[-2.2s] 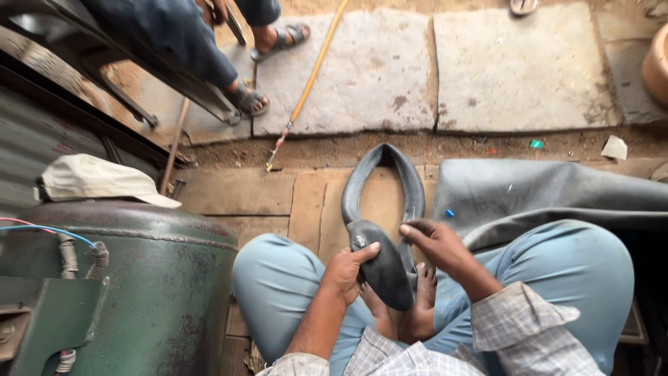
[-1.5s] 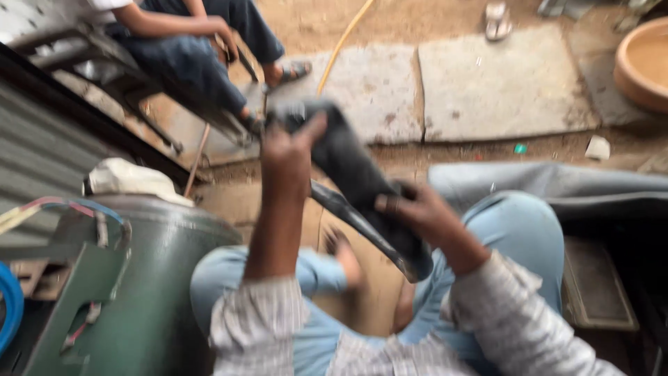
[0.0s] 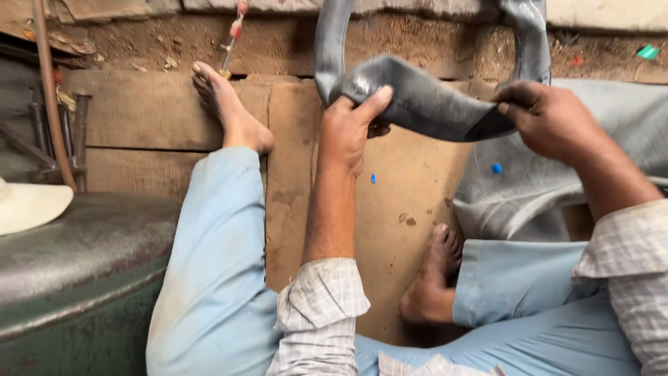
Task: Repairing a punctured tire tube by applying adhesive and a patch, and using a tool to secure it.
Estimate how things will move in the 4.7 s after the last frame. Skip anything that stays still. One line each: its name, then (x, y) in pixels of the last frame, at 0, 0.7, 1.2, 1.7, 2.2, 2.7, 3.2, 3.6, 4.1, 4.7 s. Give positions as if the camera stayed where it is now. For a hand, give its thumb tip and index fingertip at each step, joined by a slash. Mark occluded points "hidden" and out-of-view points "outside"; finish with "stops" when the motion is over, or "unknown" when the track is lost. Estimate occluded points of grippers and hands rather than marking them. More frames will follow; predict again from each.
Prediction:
black rubber inner tube: (417, 99) (376, 83) (340, 152) (381, 153) (396, 110) (363, 74) (359, 68) (366, 80) (361, 73) (369, 72)
dark dirty rag: hidden hidden hidden outside outside (382, 159) (422, 137) (454, 119) (395, 154) (366, 192)
left hand: (386, 93)/(385, 94) (355, 92)/(362, 73) (295, 125)/(289, 90) (353, 128)/(339, 86) (367, 76)/(356, 61) (337, 56)/(336, 49) (335, 57)/(335, 55) (319, 50)/(322, 50) (321, 56)/(323, 50) (328, 54)/(328, 46)
right hand: (502, 111)/(499, 102) outside (645, 226)/(647, 227) outside (612, 215)/(607, 207) (382, 183)/(388, 165) (347, 218)/(350, 197) (455, 142)/(449, 123) (408, 158)/(408, 155) (373, 182)/(370, 177)

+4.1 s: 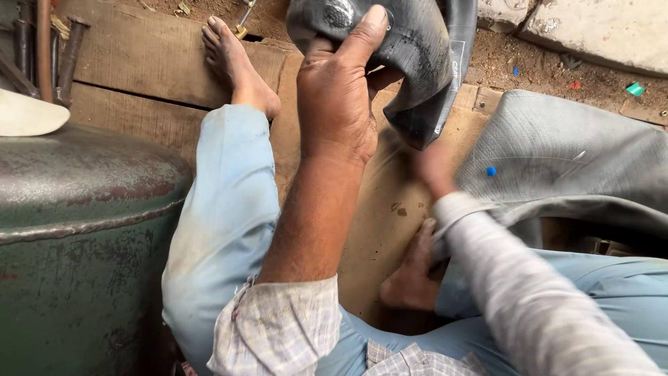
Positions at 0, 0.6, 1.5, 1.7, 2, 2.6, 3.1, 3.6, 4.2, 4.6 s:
black rubber inner tube: (417, 50) (427, 49) (463, 124) (442, 141) (391, 174) (373, 165) (382, 173) (378, 175) (374, 165) (385, 184)
dark dirty rag: (399, 143) (363, 180) hidden hidden hidden hidden hidden hidden hidden hidden
left hand: (371, 15)/(372, 6) (381, 14)/(379, 2) (445, 109)/(428, 82) (411, 130)/(406, 102) (377, 168)/(372, 166) (379, 173)/(364, 182) (387, 210)/(386, 180) (367, 211)/(390, 181) (369, 224)/(389, 180) (371, 237)/(387, 190)
right hand: (412, 150)/(412, 146) (372, 171)/(369, 165) (660, 221)/(665, 199) (524, 178)/(487, 139) (410, 194)/(434, 175) (404, 195)/(391, 172) (409, 190)/(392, 168) (414, 190)/(393, 170) outside (582, 349)/(582, 343)

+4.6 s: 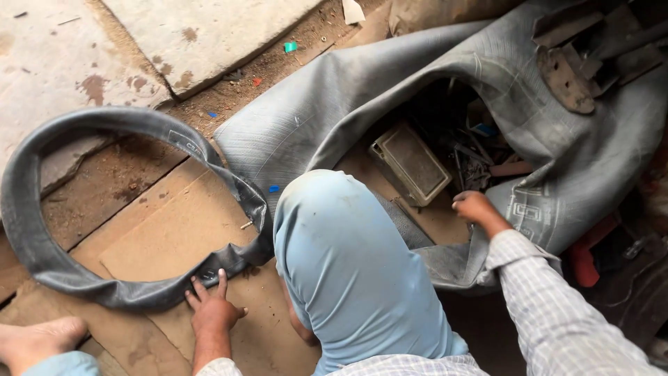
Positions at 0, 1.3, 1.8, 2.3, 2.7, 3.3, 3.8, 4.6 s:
black rubber inner tube: (214, 269) (213, 263) (218, 266) (216, 250) (214, 253) (212, 251) (203, 255) (208, 252)
metal tire lever: hidden hidden (473, 163) (359, 198) (192, 248) (198, 261) (198, 251) (192, 257)
left hand: (247, 311)/(223, 269) (251, 302)/(222, 263) (250, 299)/(229, 259) (236, 272)/(225, 248) (240, 279)/(221, 251) (237, 270)/(224, 250) (235, 276)/(216, 258) (232, 269)/(222, 252)
right hand: (453, 202)/(453, 197) (436, 209)/(440, 211) (458, 151)/(461, 158) unknown

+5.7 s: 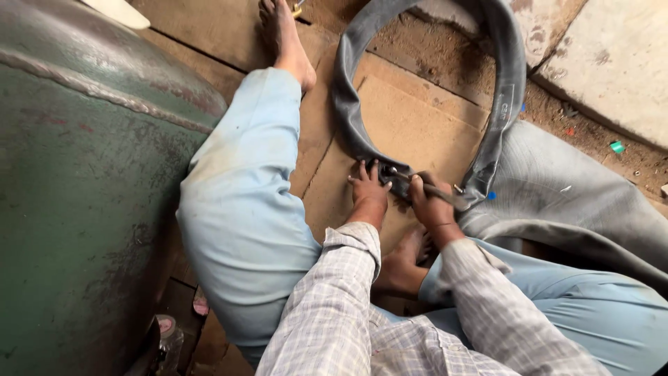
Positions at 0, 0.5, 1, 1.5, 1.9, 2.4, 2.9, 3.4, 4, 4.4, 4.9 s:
left hand: (380, 204)/(389, 184) (380, 192)/(383, 183) (370, 194)/(391, 184) (375, 195)/(389, 185) (385, 188)/(386, 179) (376, 194)/(388, 180) (376, 196)/(386, 183) (379, 194)/(388, 180) (380, 197)/(388, 182) (380, 199)/(388, 181) (380, 193)/(386, 181)

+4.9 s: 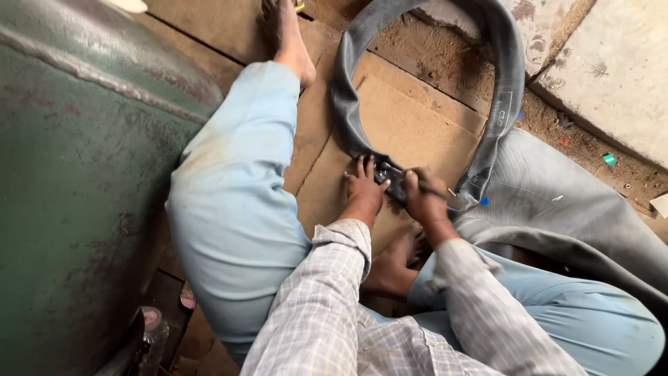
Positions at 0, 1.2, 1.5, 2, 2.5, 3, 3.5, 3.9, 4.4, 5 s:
metal tire lever: (424, 185) (428, 184) (423, 193) (434, 187) (441, 184) (424, 196) (444, 189) (440, 192) (420, 193) (437, 188)
right hand: (408, 172)/(407, 172) (411, 171)/(410, 170) (409, 176)/(411, 175) (415, 168)/(414, 168) (422, 163)/(416, 162) (406, 176)/(408, 176) (421, 165)/(414, 163) (418, 169)/(413, 168) (407, 177)/(410, 176) (415, 167)/(409, 164)

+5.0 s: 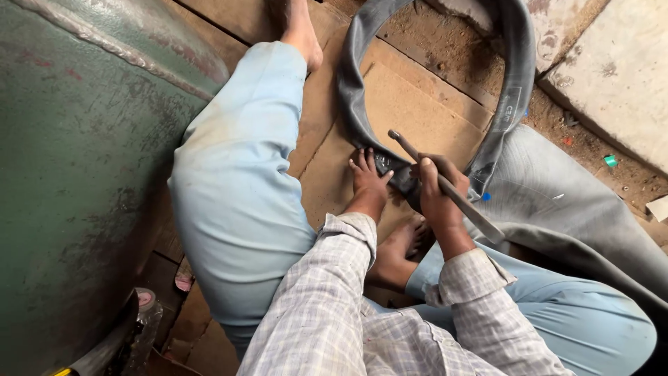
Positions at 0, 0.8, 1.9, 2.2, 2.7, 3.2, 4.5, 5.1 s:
metal tire lever: (445, 185) (445, 186) (457, 187) (443, 183) (448, 189) (430, 190) (429, 171) (447, 183)
left hand: (382, 190)/(390, 171) (386, 187)/(390, 172) (385, 172)/(389, 149) (386, 173)/(389, 146) (384, 173)/(386, 147) (383, 172)/(385, 147) (389, 172)/(377, 138) (392, 173)/(378, 136)

